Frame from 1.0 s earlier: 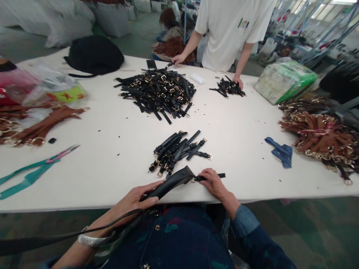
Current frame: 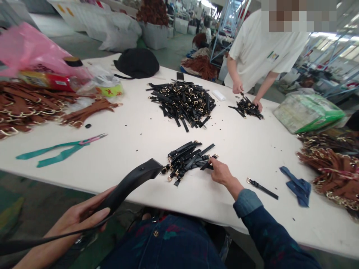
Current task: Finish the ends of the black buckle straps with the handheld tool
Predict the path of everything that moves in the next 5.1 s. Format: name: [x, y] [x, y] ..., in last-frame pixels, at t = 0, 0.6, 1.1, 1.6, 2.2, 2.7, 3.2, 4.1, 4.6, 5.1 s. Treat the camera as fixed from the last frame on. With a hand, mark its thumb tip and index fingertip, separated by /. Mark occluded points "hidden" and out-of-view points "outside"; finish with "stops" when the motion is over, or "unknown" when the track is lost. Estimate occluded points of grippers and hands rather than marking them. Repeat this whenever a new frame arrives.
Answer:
black corded handheld trimmer: [121, 192] [119, 193] [116, 189] [117, 188] [112, 191] [110, 195] [116, 193] hidden hidden [118, 191]
small bunch of black buckle straps: [184, 159] [184, 159] [184, 159] [184, 159] [187, 162] [183, 160] [173, 151] stops
few black buckle straps: [206, 163] [201, 160] [222, 156] [195, 168] hidden hidden hidden hidden hidden hidden
left hand: [108, 207]/[116, 185] [109, 208]/[118, 186] [107, 203]/[118, 185] [108, 202]/[118, 184] [101, 202]/[111, 186] [100, 209]/[109, 189] [105, 207]/[115, 188] unknown
right hand: [215, 173]/[208, 164] [208, 162]/[205, 159] [219, 161]/[218, 158] [192, 161]/[192, 165] [196, 185]/[181, 166] [177, 173]/[169, 151] [170, 155]/[173, 138] [197, 144]/[195, 142] [179, 143]/[176, 139] [207, 164]/[207, 161]

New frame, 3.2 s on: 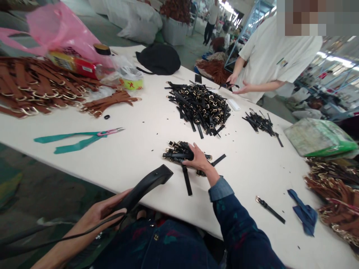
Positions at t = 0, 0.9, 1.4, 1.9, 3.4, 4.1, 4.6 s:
black corded handheld trimmer: [135, 195] hidden hidden [140, 194] [110, 196] [121, 196] [144, 200]
black strap with gold buckle: hidden hidden hidden hidden [197, 177] [184, 194] [187, 197]
right hand: [186, 161]/[190, 144] [220, 157]/[216, 154] [197, 151]/[193, 145] [220, 175]/[219, 172] [191, 175]/[188, 168] [173, 190]/[174, 184] [177, 192]/[178, 186]

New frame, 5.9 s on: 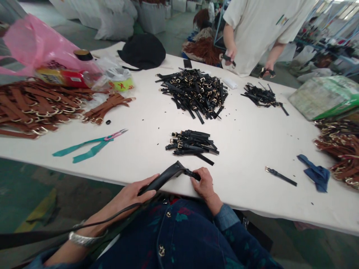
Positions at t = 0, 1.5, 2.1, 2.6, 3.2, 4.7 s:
black corded handheld trimmer: [158, 182] [158, 187] [160, 195] [168, 193] [174, 185] [167, 180]
left hand: [158, 190]/[163, 175] [154, 198]/[156, 181] [156, 205]/[159, 187] [163, 206]/[167, 184] [172, 196]/[172, 178] [167, 190]/[164, 174]
right hand: [193, 178]/[193, 175] [194, 178]/[191, 177] [189, 179]/[189, 175] [190, 180]/[193, 169] [192, 181]/[195, 167] [191, 180]/[196, 166]

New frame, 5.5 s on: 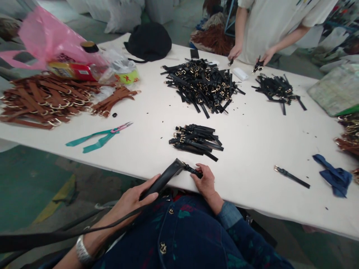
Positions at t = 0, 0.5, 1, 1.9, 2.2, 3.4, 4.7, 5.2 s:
black strap with gold buckle: [197, 173] [198, 174] [196, 172] [197, 173] [196, 173] [200, 174] [228, 166] [288, 173]
left hand: [159, 192]/[160, 174] [161, 189]/[162, 171] [162, 187]/[165, 169] [161, 187]/[165, 170] [158, 190]/[162, 173] [152, 196]/[157, 177] unknown
right hand: [194, 175]/[196, 165] [194, 177]/[197, 173] [191, 172]/[192, 167] [190, 171]/[191, 168] [190, 172]/[191, 168] [192, 175]/[191, 175] [224, 167]/[223, 165] [278, 168]/[278, 165]

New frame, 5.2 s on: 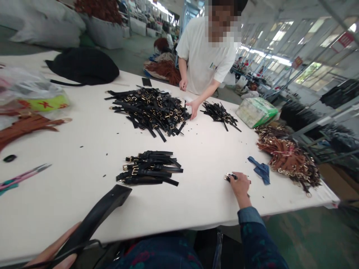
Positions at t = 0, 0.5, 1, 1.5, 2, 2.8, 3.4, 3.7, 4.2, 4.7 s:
black corded handheld trimmer: hidden [69, 250] [70, 253] [86, 241] [99, 232] [102, 229] [94, 252] [97, 250] [99, 242] [102, 240]
black strap with gold buckle: [236, 179] [236, 188] stops
black strap with gold buckle: hidden [148, 183] [155, 205] [153, 206] [153, 206] [153, 205] [157, 201] [159, 200] [161, 199] [161, 198]
right hand: [229, 176]/[229, 173] [144, 190]/[143, 183] [156, 207]/[155, 204] [144, 208]/[145, 202] [143, 207]/[146, 202] [144, 207]/[146, 203] [150, 207]/[147, 203] [150, 208]/[144, 202] [148, 204]/[146, 204] [150, 202]/[147, 203]

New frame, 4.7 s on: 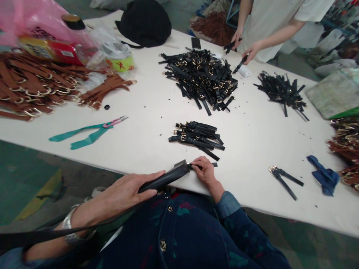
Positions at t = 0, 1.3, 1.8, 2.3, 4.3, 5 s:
black corded handheld trimmer: [164, 180] [164, 179] [163, 179] [163, 178] [162, 176] [173, 178]
black strap with gold buckle: [203, 165] [202, 165] [202, 165] [202, 165] [202, 172] [205, 173]
right hand: [193, 165]/[190, 165] [193, 165]/[190, 165] [193, 165]/[191, 165] [193, 165]/[191, 166] [193, 174]/[188, 170] [197, 174]/[196, 169]

